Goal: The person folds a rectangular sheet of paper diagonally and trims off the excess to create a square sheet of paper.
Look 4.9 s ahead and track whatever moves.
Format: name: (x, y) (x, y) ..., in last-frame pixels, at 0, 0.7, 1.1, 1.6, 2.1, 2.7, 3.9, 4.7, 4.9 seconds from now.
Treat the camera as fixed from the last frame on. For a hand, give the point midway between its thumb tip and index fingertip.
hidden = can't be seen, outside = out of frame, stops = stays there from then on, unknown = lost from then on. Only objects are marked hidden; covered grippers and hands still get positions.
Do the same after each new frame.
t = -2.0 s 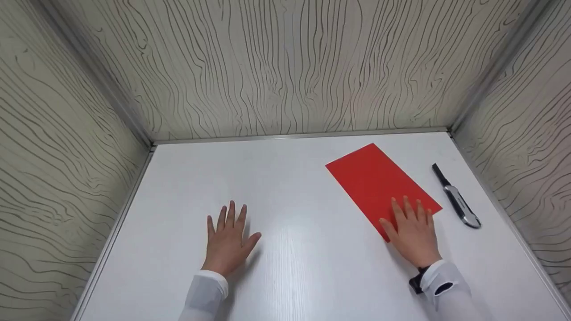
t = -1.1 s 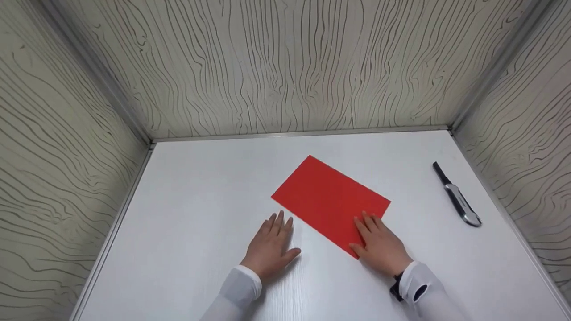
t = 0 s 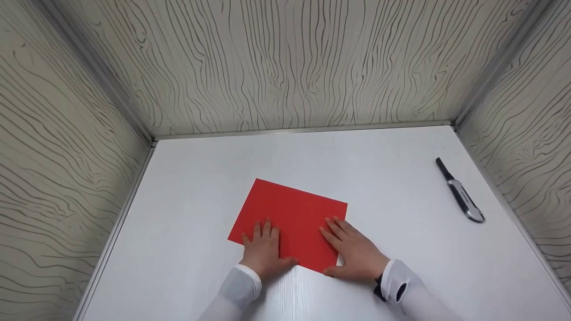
red sheet of paper: (289, 224) (298, 224) (300, 222) (300, 223) (299, 221) (299, 221) (294, 206) stops
left hand: (293, 251) (303, 251) (306, 251) (305, 250) (302, 248) (295, 243) (296, 235) (291, 231) (290, 228)
right hand: (329, 256) (331, 252) (338, 251) (338, 250) (339, 248) (342, 245) (349, 241) (353, 233) (353, 230)

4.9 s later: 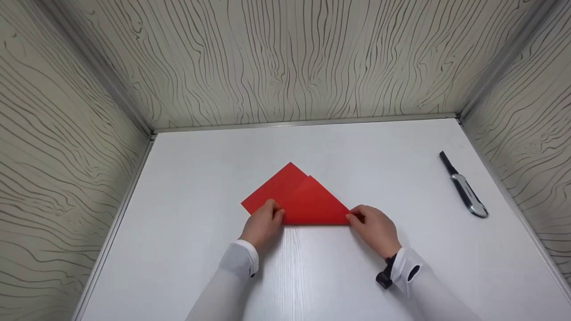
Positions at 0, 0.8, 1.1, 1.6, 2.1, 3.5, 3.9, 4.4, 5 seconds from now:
right hand: (354, 224) (357, 221) (356, 221) (356, 222) (358, 226) (359, 240) stops

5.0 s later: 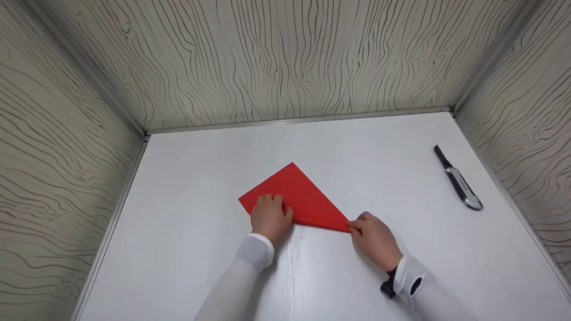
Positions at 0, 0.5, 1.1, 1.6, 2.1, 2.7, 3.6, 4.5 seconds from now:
left hand: (295, 218) (296, 221) (302, 226) (304, 229) (305, 226) (304, 227) (310, 220) (308, 220)

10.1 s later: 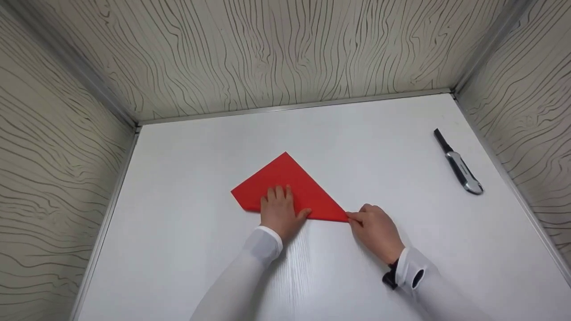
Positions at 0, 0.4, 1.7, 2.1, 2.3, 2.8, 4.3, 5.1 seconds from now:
right hand: (354, 226) (355, 226) (355, 226) (342, 217) (315, 233) (304, 237) stops

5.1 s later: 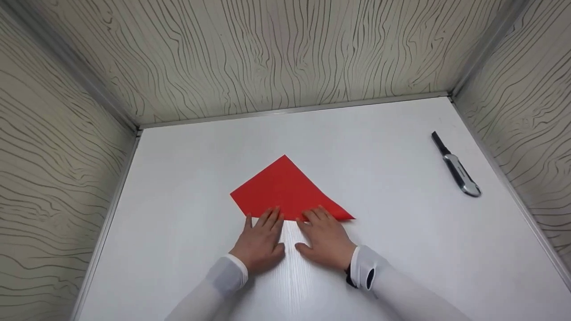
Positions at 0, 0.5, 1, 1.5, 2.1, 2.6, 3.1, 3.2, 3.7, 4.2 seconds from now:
right hand: (304, 240) (296, 240) (287, 237) (289, 237) (295, 238) (301, 239) (307, 239) (309, 239) (319, 240) (334, 241)

